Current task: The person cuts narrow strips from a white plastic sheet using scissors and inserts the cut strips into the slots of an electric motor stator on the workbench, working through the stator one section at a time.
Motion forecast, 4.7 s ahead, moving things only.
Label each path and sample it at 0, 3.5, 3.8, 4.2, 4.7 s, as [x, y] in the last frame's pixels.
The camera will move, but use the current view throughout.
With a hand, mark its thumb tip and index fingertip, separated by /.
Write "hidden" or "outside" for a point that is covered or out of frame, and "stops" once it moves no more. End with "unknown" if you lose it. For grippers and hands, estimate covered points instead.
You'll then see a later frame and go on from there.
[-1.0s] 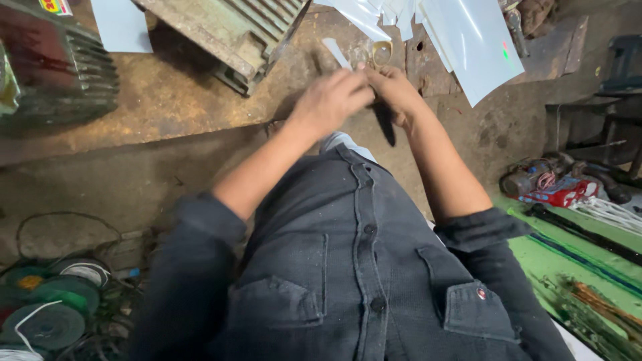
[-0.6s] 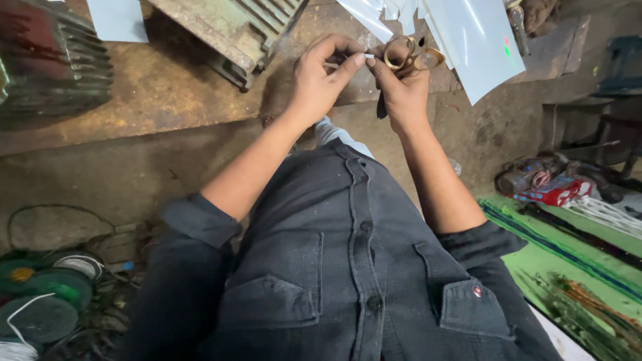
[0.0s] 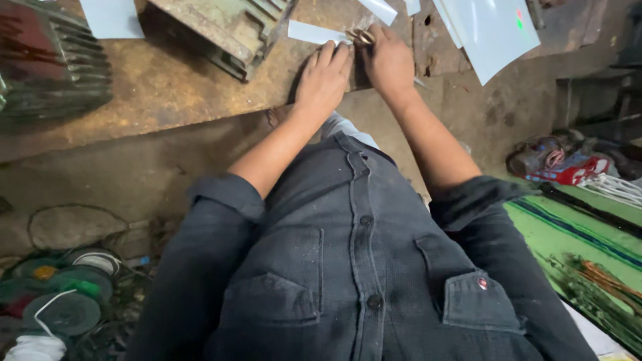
brass-handled scissors: [369, 42] [391, 24] stops
pale green finned motor stator housing: [223, 20] [241, 22] [248, 34] [248, 5] [269, 14]
right hand: [355, 37]/[367, 23] [281, 16]/[287, 4] outside/[296, 3] [324, 4]/outside [328, 2]/outside

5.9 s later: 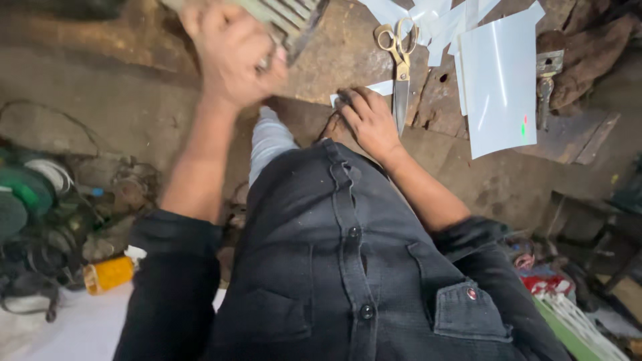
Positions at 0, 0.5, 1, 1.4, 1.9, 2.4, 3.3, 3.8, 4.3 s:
brass-handled scissors: [401, 70] [401, 70] [401, 70] [401, 70] [401, 70] [401, 70] [401, 70] [401, 70] [395, 58]
pale green finned motor stator housing: [281, 20] [248, 7] stops
narrow white plastic strip: [369, 91] [353, 115] [363, 131] [371, 123] [339, 103] [342, 100] [337, 109] [375, 80] [338, 46]
left hand: [284, 50]/[265, 48] [350, 120]/[350, 107] [352, 129]/[356, 119] [361, 129]/[360, 115] [329, 119]/[326, 86] [326, 108]/[329, 85] [329, 105]/[332, 95] [359, 76]/[360, 69] [354, 84]/[364, 66]
right hand: [344, 118]/[340, 97] [366, 119]/[367, 111] [369, 142]/[376, 135] [379, 121]/[383, 118] [346, 105]/[354, 101] [354, 101]/[365, 95] [343, 112]/[350, 111] [373, 82]/[381, 78] [380, 52]/[391, 36]

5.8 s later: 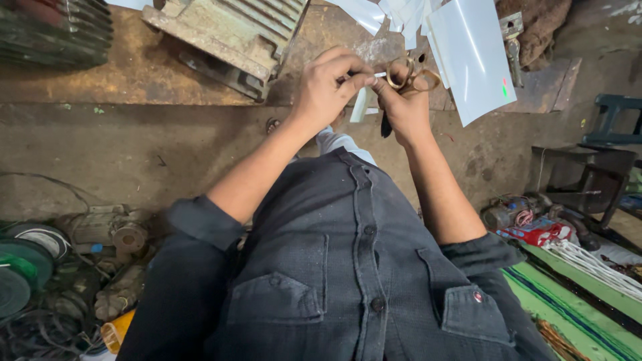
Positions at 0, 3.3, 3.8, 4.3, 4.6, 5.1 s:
brass-handled scissors: [401, 84] [405, 48] stops
pale green finned motor stator housing: [229, 35] hidden hidden [233, 28] [230, 20] [239, 18]
narrow white plastic strip: [365, 92] [298, 35] hidden hidden hidden hidden
right hand: [370, 79]/[375, 76] [301, 44]/[307, 36] [291, 38]/[293, 29] [301, 51]/[293, 34] [335, 12]/outside [320, 110]/[323, 89]

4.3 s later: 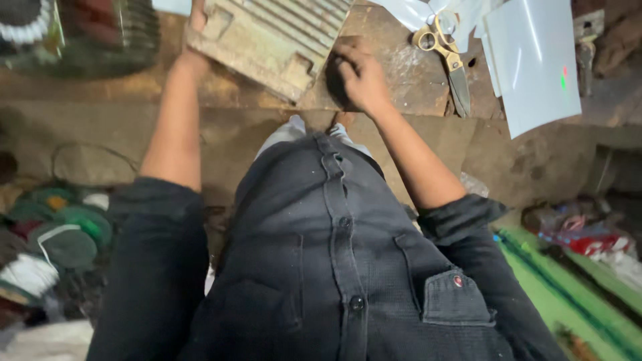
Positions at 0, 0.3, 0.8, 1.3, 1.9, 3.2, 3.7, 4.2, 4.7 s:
brass-handled scissors: [452, 60] [452, 60] [452, 60] [452, 60] [452, 60] [452, 60] [452, 60] [452, 60] [454, 44]
narrow white plastic strip: hidden hidden [366, 73] [414, 91] [429, 116] [398, 109] [393, 124] [390, 128] [356, 47]
left hand: outside outside [179, 74]/[188, 65] [406, 94]/[411, 77] [422, 116]/[432, 101] [386, 113]/[387, 97] [384, 120]/[389, 111] [383, 118]/[379, 114] [398, 71]/[400, 62]
right hand: [340, 56]/[333, 37] [380, 14]/outside [355, 116]/[360, 96] [423, 98]/[428, 89] [438, 116]/[456, 118] [412, 108]/[418, 99] [393, 127]/[409, 128] [393, 135]/[399, 130] [441, 50]/[455, 18]

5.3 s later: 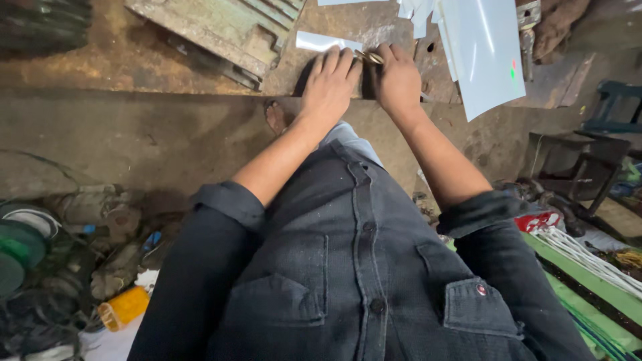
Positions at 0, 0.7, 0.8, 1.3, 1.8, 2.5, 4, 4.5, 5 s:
brass-handled scissors: [379, 60] [400, 74] [413, 63] [406, 70] [380, 55] [400, 27] [406, 32] stops
pale green finned motor stator housing: [221, 25] [221, 25] [221, 25] [221, 25] [221, 25] [221, 25] hidden hidden [259, 21]
narrow white plastic strip: [329, 43] [363, 55] [384, 77] [383, 35] [331, 41] hidden [303, 20] [293, 11] hidden
left hand: [350, 79]/[359, 56] [371, 94]/[383, 89] [378, 117]/[385, 110] [378, 30]/[378, 21] [352, 79]/[366, 48] [362, 44]/[376, 27] unknown
right hand: [371, 60]/[375, 49] [377, 51]/[369, 57] [381, 54]/[381, 53] [389, 43]/[397, 36] [365, 47]/[377, 37] [391, 24]/outside [297, 29]/[304, 6] [296, 23]/[303, 13] [292, 28]/[293, 4]

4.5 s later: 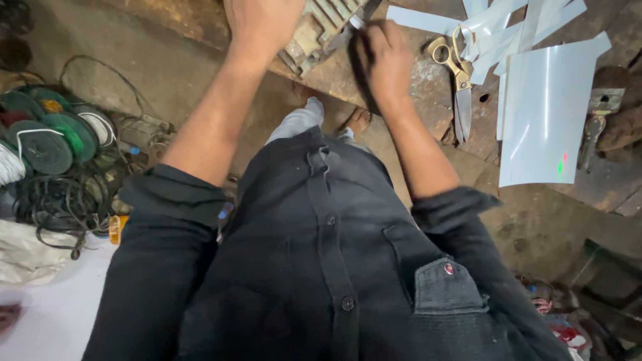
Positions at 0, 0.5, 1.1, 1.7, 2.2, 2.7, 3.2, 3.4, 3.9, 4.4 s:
pale green finned motor stator housing: hidden [316, 19] outside [344, 8] [321, 4] [305, 4] stops
narrow white plastic strip: [423, 20] [423, 20] [423, 20] [423, 20] [423, 20] [368, 68] [376, 128] [367, 136] [366, 117] [359, 130]
right hand: [355, 34]/[364, 27] [351, 37]/[359, 15] [336, 64]/[349, 52] [353, 88]/[369, 92] [414, 30]/[426, 18] [369, 116]/[364, 93] [390, 125]/[396, 123] [375, 139]/[381, 132] [385, 110]/[392, 107] [376, 128]/[382, 128]

